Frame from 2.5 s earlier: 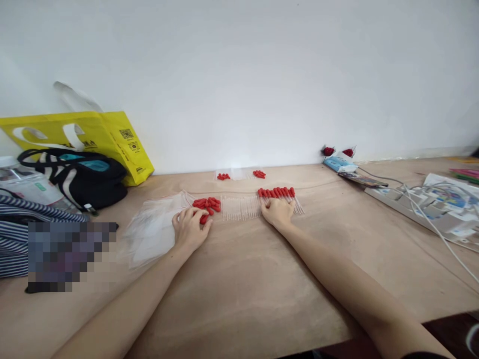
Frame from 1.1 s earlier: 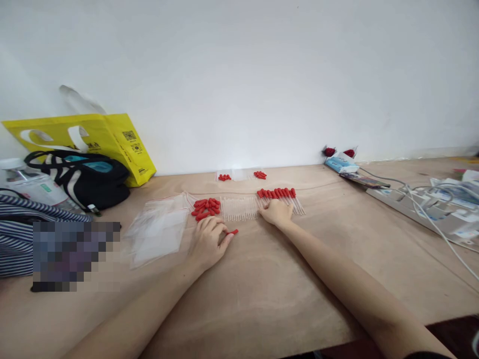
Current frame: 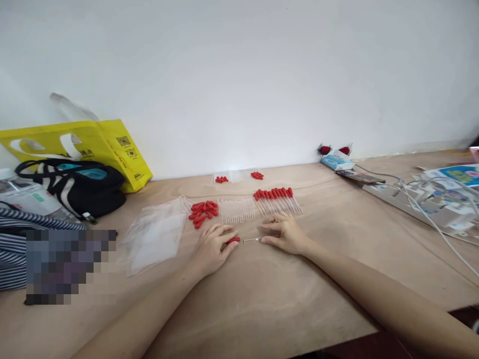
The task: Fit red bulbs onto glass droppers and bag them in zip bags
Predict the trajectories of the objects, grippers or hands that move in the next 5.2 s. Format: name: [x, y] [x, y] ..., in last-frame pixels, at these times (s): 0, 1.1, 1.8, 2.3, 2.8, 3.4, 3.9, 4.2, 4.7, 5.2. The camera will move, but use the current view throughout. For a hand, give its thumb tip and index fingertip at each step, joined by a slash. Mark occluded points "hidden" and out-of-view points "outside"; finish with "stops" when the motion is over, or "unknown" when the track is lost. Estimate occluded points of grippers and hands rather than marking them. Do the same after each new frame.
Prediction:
red rubber bulb: [234, 240] [231, 240] [235, 251] [236, 249] [237, 234] [259, 195] hidden hidden hidden hidden
clear glass dropper tube: [252, 239] [248, 242] [250, 248] [250, 246] [250, 238] [263, 204] hidden hidden hidden hidden
red rubber bulb: hidden hidden hidden hidden hidden [199, 224] [199, 224] [197, 221] [205, 221] [227, 240]
clear glass dropper tube: hidden hidden hidden hidden hidden hidden hidden [256, 210] [258, 226] [257, 241]
left hand: [235, 242]/[240, 234] [236, 239]/[238, 242] [242, 250]/[242, 253] [242, 249]/[243, 251] [236, 239]/[235, 230] [204, 225]/[199, 222] [202, 224]/[197, 224] [198, 222]/[196, 224] [204, 223]/[207, 222] [232, 240]/[232, 233]
right hand: [263, 240]/[260, 230] [258, 245]/[256, 248] [259, 246]/[255, 250] [257, 246]/[255, 253] [257, 237]/[255, 240] [263, 201]/[265, 204] [259, 206]/[262, 209] [261, 207]/[260, 211] [265, 228]/[269, 229] [263, 246]/[259, 236]

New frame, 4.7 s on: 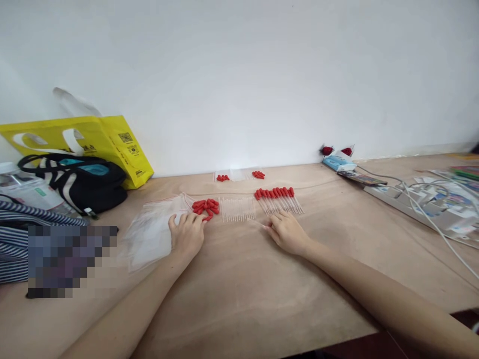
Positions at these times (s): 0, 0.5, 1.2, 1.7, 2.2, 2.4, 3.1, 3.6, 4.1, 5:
red rubber bulb: [205, 218] [228, 238] [237, 237] [232, 239] [236, 247] [236, 249] [234, 239] [261, 192] [256, 195] hidden
clear glass dropper tube: [258, 224] [257, 239] [250, 236] [248, 240] [250, 244] [251, 246] [247, 240] [267, 202] hidden hidden
red rubber bulb: hidden hidden hidden hidden hidden hidden hidden hidden [204, 221] [231, 239]
left hand: [204, 221]/[207, 220] [232, 238]/[232, 231] [238, 239]/[241, 239] [237, 240]/[239, 242] [241, 246]/[243, 248] [243, 249]/[244, 250] [236, 238]/[237, 236] [222, 229]/[220, 217] [205, 222]/[203, 218] [233, 241]/[234, 238]
right hand: [266, 227]/[269, 228] [263, 244]/[259, 234] [260, 238]/[256, 240] [256, 246]/[252, 246] [258, 244]/[254, 245] [256, 245]/[253, 247] [255, 242]/[254, 242] [269, 202]/[269, 205] [266, 202]/[268, 206] [254, 206]/[258, 210]

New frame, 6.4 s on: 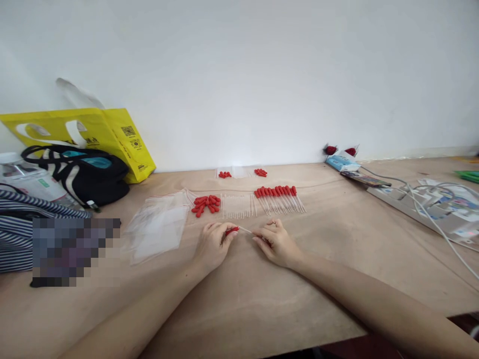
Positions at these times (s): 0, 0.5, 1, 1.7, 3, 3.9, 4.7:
red rubber bulb: [232, 230] [232, 238] [234, 245] [233, 235] [253, 194] [253, 194] hidden
clear glass dropper tube: [246, 230] [247, 237] [249, 242] [246, 235] [257, 203] hidden hidden
clear glass dropper tube: hidden hidden hidden hidden hidden [250, 205] [254, 232]
left hand: [236, 231]/[237, 231] [237, 238]/[239, 241] [241, 245]/[242, 248] [236, 236]/[237, 238] [215, 223]/[211, 211] [215, 223]/[212, 214] [217, 208]/[219, 208]
right hand: [256, 239]/[251, 238] [260, 239]/[251, 239] [256, 241]/[253, 246] [258, 237]/[253, 236] [259, 206]/[260, 205] [252, 204]/[257, 208] [265, 234]/[269, 235]

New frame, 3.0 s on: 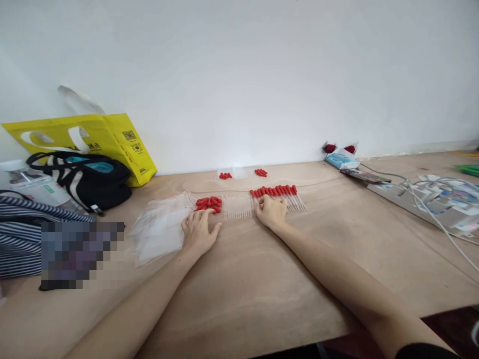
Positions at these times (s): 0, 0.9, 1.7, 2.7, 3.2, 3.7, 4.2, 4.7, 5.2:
red rubber bulb: hidden hidden [209, 204] [235, 241] [236, 232] [232, 236] [235, 243] [235, 246] [241, 238]
clear glass dropper tube: hidden [251, 204] [255, 231] [254, 235] [251, 230] [247, 236] [249, 240] [249, 244] [248, 238]
left hand: [217, 223]/[213, 212] [217, 224]/[214, 215] [219, 209]/[220, 208] [240, 243]/[242, 235] [235, 234]/[239, 233] [237, 236]/[239, 240] [240, 243]/[241, 247] [242, 245]/[242, 248] [241, 241]/[245, 239]
right hand: [260, 205]/[261, 204] [253, 204]/[258, 208] [266, 233]/[270, 234] [262, 236]/[259, 235] [263, 234]/[261, 236] [257, 241]/[255, 244] [266, 238]/[257, 243] [258, 241]/[256, 247] [253, 236]/[254, 248]

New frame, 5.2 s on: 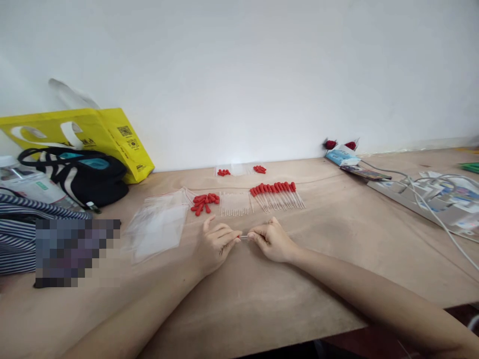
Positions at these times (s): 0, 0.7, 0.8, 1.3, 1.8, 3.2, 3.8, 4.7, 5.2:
red rubber bulb: [238, 236] [229, 231] [230, 223] [257, 190] [253, 192] hidden hidden hidden hidden
clear glass dropper tube: [245, 236] [243, 232] [245, 228] [261, 199] hidden hidden hidden hidden hidden
red rubber bulb: hidden hidden hidden hidden [201, 210] [232, 230] [236, 229] [231, 241] [233, 242]
left hand: [238, 239]/[242, 237] [233, 232]/[236, 226] [231, 229]/[229, 215] [212, 219]/[210, 212] [212, 217]/[212, 211] [232, 232]/[236, 227] [235, 232]/[240, 229] [239, 239]/[239, 242] [241, 241]/[242, 243]
right hand: [251, 234]/[252, 246] [252, 235]/[249, 234] [254, 230]/[252, 230] [260, 199]/[261, 198] [254, 200]/[257, 203] [259, 233]/[256, 231] [258, 230]/[257, 233] [255, 236]/[252, 239] [253, 237]/[251, 241]

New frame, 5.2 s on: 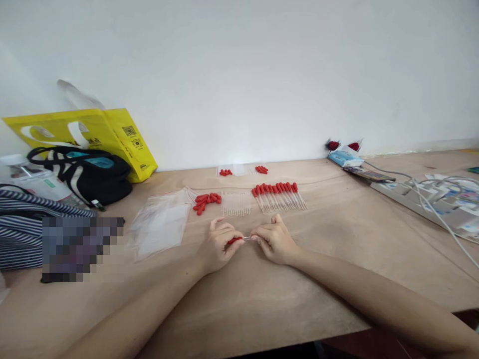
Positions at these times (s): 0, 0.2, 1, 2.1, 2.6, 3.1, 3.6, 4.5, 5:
red rubber bulb: [234, 240] [234, 238] [252, 192] stops
clear glass dropper tube: [249, 237] [249, 236] [255, 201] hidden hidden [255, 203] stops
clear glass dropper tube: hidden hidden hidden [246, 204] [246, 209] [253, 230] [251, 234] [252, 232] [257, 221]
red rubber bulb: hidden hidden hidden hidden hidden [196, 210] [230, 232] [203, 208] [234, 231]
red rubber bulb: hidden hidden hidden hidden hidden hidden [226, 229] [199, 211] [199, 212]
left hand: [242, 240]/[243, 242] [242, 240]/[243, 238] [231, 229]/[228, 214] [231, 231]/[232, 225] [218, 222]/[217, 220] [199, 212]/[195, 212] [225, 234]/[227, 235] [205, 213]/[205, 215] [234, 232]/[235, 227]
right hand: [254, 236]/[252, 240] [255, 234]/[252, 236] [256, 200]/[258, 207] [249, 202]/[253, 205] [252, 214]/[255, 218] [262, 230]/[264, 233] [260, 236]/[257, 229] [261, 232]/[259, 232] [266, 223]/[265, 225]

